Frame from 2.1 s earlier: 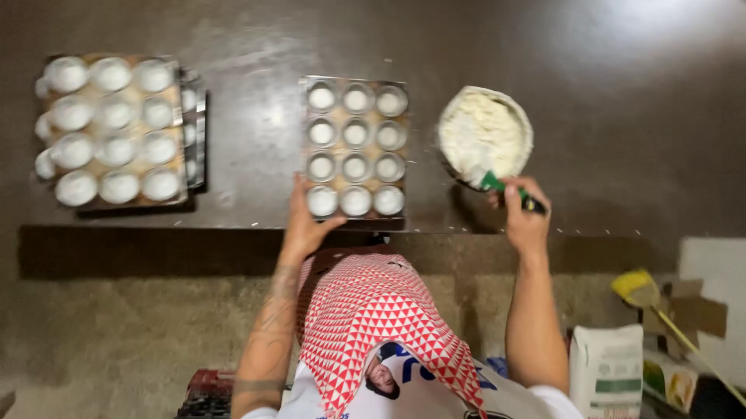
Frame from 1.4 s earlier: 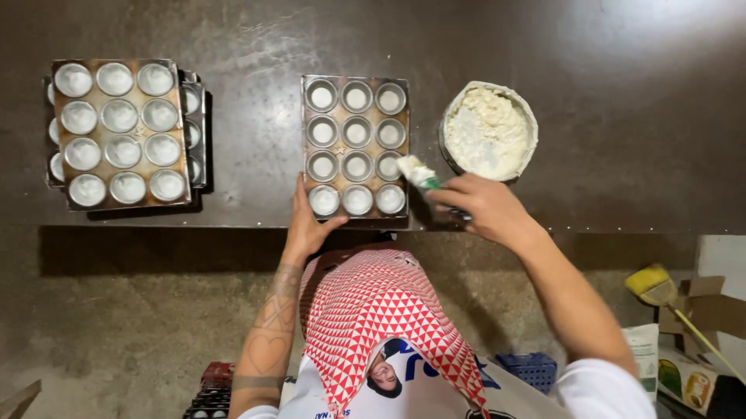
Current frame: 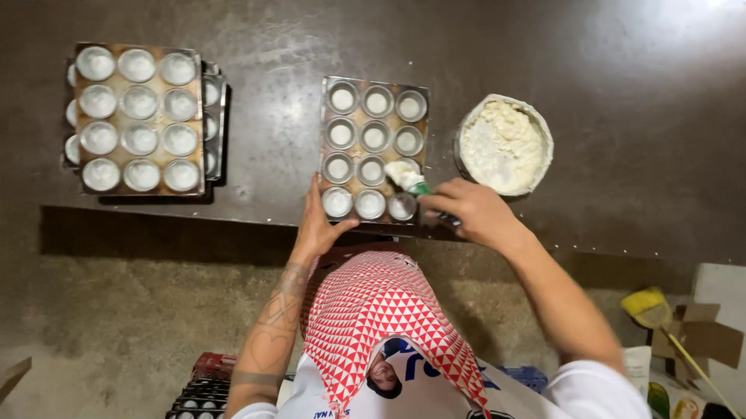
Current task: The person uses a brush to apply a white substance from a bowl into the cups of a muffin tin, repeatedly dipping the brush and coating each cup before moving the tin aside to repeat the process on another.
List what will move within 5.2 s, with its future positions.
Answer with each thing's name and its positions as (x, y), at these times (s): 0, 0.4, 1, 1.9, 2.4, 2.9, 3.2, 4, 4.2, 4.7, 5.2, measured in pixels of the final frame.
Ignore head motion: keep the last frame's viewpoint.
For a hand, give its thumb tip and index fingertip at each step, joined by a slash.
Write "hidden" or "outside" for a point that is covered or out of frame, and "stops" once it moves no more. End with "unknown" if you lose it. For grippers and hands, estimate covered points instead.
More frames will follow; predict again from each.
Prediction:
green-handled brush: (420, 189) (393, 164) (533, 171) (354, 156) (541, 170) (473, 166) (411, 147) (541, 173) (541, 178) (385, 148) (527, 180)
right hand: (446, 220)/(425, 199) (400, 149)/(391, 159) (534, 162)/(537, 162) (356, 136)/(354, 148) (555, 169)/(550, 173) (482, 182)/(481, 169) (414, 158)/(410, 146) (544, 166)/(547, 166) (550, 172)/(547, 176) (395, 161)/(384, 150) (542, 181)/(534, 175)

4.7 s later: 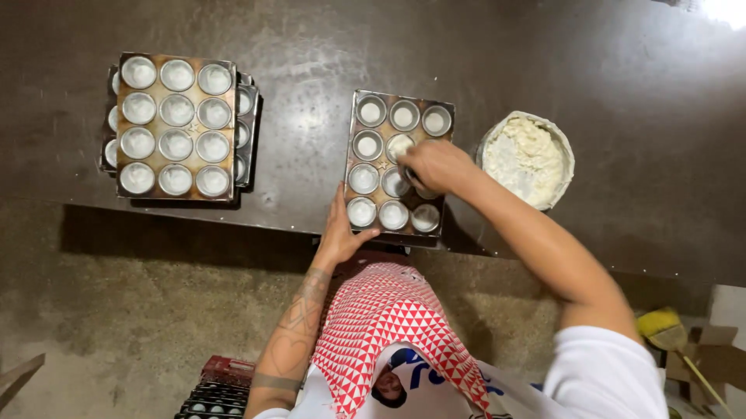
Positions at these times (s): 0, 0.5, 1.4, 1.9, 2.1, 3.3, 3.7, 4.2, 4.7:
green-handled brush: (407, 161) (548, 196) (398, 162) (450, 152) (560, 190) (469, 116) (577, 191) (471, 159) (435, 108)
right hand: (416, 173)/(406, 162) (564, 197)/(555, 191) (429, 188)/(398, 172) (481, 161)/(461, 155) (575, 190)/(566, 190) (498, 118)/(478, 114) (584, 187)/(582, 186) (481, 181)/(474, 161) (456, 94)/(439, 96)

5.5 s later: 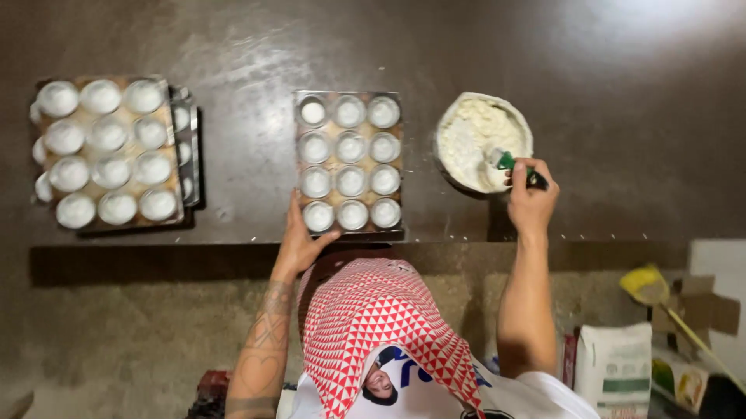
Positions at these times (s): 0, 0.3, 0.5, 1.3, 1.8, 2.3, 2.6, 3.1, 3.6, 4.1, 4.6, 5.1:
green-handled brush: (511, 164) (355, 142) (315, 119) (403, 183) (454, 163) (452, 175) (452, 177) (444, 178) (431, 226) (418, 227) (398, 238) (389, 247)
twelve-cup metal muffin tin: (350, 163) (350, 163) (350, 163) (347, 155) (327, 142) (75, 118) (80, 127) (63, 156) stops
left hand: (339, 234)/(291, 189) (337, 239)/(290, 193) (338, 239)/(290, 193) (320, 217)/(298, 202) (300, 201)/(300, 188) (196, 156)/(177, 156) (191, 156)/(175, 157) (153, 200)/(118, 211) (310, 226)/(263, 194) (329, 233)/(276, 183) stops
right hand: (514, 163)/(513, 161) (388, 167)/(355, 150) (327, 130)/(320, 121) (432, 186)/(413, 179) (485, 173)/(461, 158) (490, 182)/(464, 168) (486, 182)/(461, 169) (475, 187)/(455, 173) (456, 228)/(439, 223) (439, 223)/(428, 221) (406, 257)/(403, 241) (393, 274)/(386, 254)

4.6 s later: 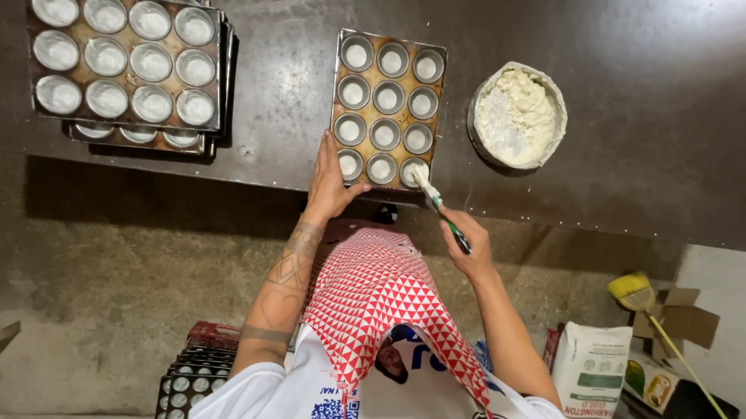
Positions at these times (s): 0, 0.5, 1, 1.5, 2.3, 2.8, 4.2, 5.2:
green-handled brush: (438, 205) (428, 212) (443, 206) (449, 202) (480, 203) (426, 165) (402, 189) (555, 136)
right hand: (443, 225)/(443, 208) (428, 238)/(426, 217) (468, 215)/(455, 211) (452, 221)/(455, 205) (496, 217)/(489, 203) (425, 155)/(432, 164) (429, 215)/(407, 203) (554, 126)/(558, 125)

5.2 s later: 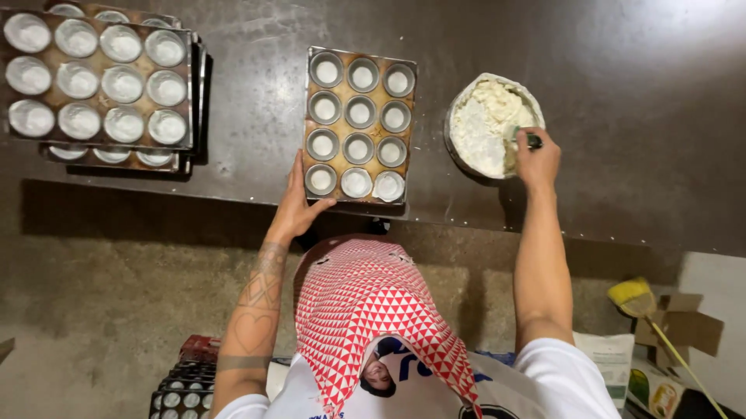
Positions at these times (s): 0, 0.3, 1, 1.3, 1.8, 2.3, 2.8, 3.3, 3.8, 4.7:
green-handled brush: (523, 140) (446, 169) (370, 174) (500, 180) (510, 161) (384, 161) (529, 177) (515, 162) (354, 166) (525, 156)
left hand: (335, 204)/(295, 151) (338, 203)/(300, 150) (342, 202)/(303, 151) (336, 206)/(298, 154) (329, 206)/(278, 155) (336, 206)/(285, 155) stops
right hand: (521, 130)/(526, 129) (459, 192)/(454, 180) (399, 168)/(381, 168) (516, 180)/(512, 178) (517, 160)/(516, 158) (379, 159)/(379, 150) (543, 181)/(536, 174) (517, 164)/(517, 161) (363, 184)/(353, 168) (525, 149)/(527, 149)

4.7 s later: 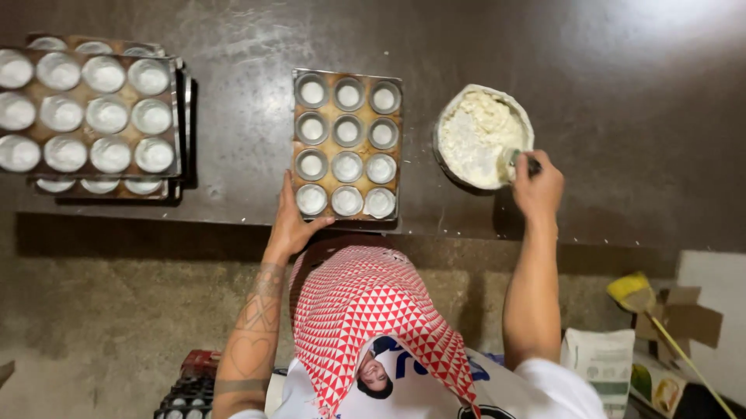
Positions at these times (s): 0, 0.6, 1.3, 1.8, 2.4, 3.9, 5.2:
green-handled brush: (518, 162) (308, 170) (519, 160) (429, 160) (451, 147) (452, 143) (330, 108)
right hand: (517, 155)/(519, 154) (318, 178)/(314, 166) (521, 156)/(522, 155) (445, 186)/(432, 164) (479, 155)/(461, 148) (483, 153)/(464, 141) (334, 90)/(332, 101)

